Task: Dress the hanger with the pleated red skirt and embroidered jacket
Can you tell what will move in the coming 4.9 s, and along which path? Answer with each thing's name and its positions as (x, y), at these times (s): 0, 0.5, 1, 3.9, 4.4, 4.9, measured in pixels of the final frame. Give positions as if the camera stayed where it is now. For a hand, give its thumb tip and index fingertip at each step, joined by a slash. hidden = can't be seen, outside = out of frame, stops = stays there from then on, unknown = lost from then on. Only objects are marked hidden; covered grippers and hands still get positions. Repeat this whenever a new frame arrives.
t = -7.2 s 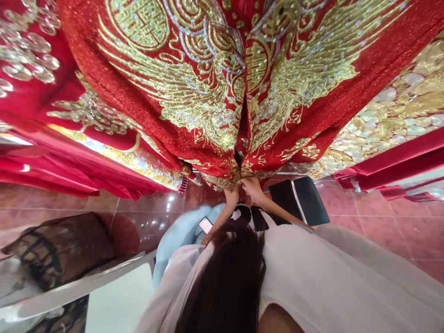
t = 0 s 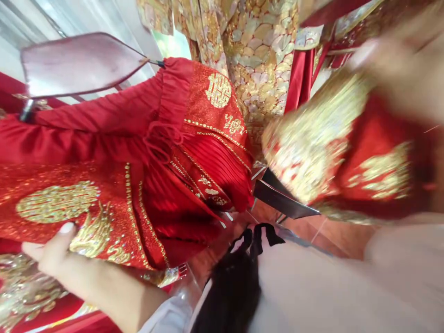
red jacket with gold embroidery: hidden (298, 206) (281, 212) stops
pleated red skirt: hidden (157, 167) (184, 163) (186, 159) (191, 160) (186, 165)

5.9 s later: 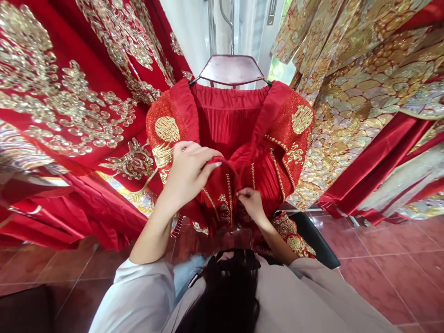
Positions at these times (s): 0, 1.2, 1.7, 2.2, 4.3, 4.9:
pleated red skirt: (232, 155) (231, 156) (230, 164) (232, 171) (210, 173) (223, 182)
maroon hanger with metal hook: (231, 69) (231, 69) (231, 69) (231, 69) (231, 69) (257, 80)
left hand: (222, 165)/(228, 166) (205, 177)/(218, 178) (183, 129)/(183, 122) (142, 103)/(136, 101) (95, 21)/(76, 8) (246, 76)/(239, 76)
right hand: (238, 194)/(237, 198) (244, 209)/(247, 211) (278, 125)/(280, 121) (321, 96)/(327, 95) (304, 102)/(301, 114) (296, 104)/(284, 121)

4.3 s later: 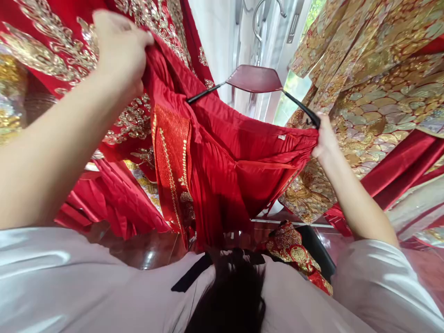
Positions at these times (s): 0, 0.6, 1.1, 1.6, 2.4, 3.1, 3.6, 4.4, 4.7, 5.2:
pleated red skirt: (222, 171) (232, 182) (250, 182) (260, 160) (231, 166) (238, 163) (237, 163) (236, 163) (242, 166) (242, 159)
maroon hanger with metal hook: (255, 79) (275, 89) (252, 80) stops
left hand: (147, 36)/(134, 26) (267, 86)/(259, 85) (303, 83)/(291, 83) (294, 82)/(297, 80) (214, 95)/(202, 103) (209, 97)/(214, 101) (211, 75)/(199, 96) unknown
right hand: (318, 113)/(314, 123) (309, 114)/(296, 129) (325, 145)/(324, 138) (288, 123)/(284, 120) (294, 132)/(296, 137) (314, 106)/(309, 104) unknown

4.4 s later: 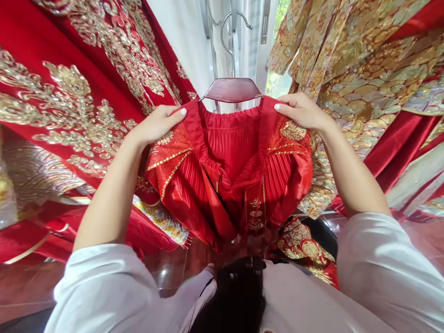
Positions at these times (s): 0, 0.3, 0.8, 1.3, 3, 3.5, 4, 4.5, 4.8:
pleated red skirt: (232, 171) (238, 174) (238, 166) (238, 160) (235, 163) (235, 166) (239, 167) (240, 166) (242, 164)
right hand: (271, 108)/(278, 117) (267, 105)/(275, 111) (309, 166)/(307, 152) (283, 159)/(283, 157) (285, 100)/(306, 111) (316, 103)/(293, 125) (291, 107)/(286, 112) (284, 110)/(281, 103) (283, 156)/(280, 154)

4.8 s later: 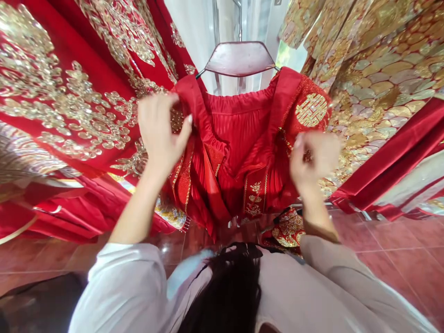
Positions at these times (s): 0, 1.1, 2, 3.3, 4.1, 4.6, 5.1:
pleated red skirt: (243, 153) (239, 146) stops
left hand: (194, 126)/(186, 113) (236, 199)/(238, 198) (236, 185)/(234, 186) (225, 178)/(231, 184) (235, 189)/(238, 190) (234, 170)/(227, 170) (202, 175)/(212, 178)
right hand: (289, 145)/(286, 143) (235, 178)/(232, 187) (237, 163)/(231, 170) (236, 164)/(240, 168) (236, 183)/(235, 186) (235, 185)/(233, 189) (231, 186)/(231, 192)

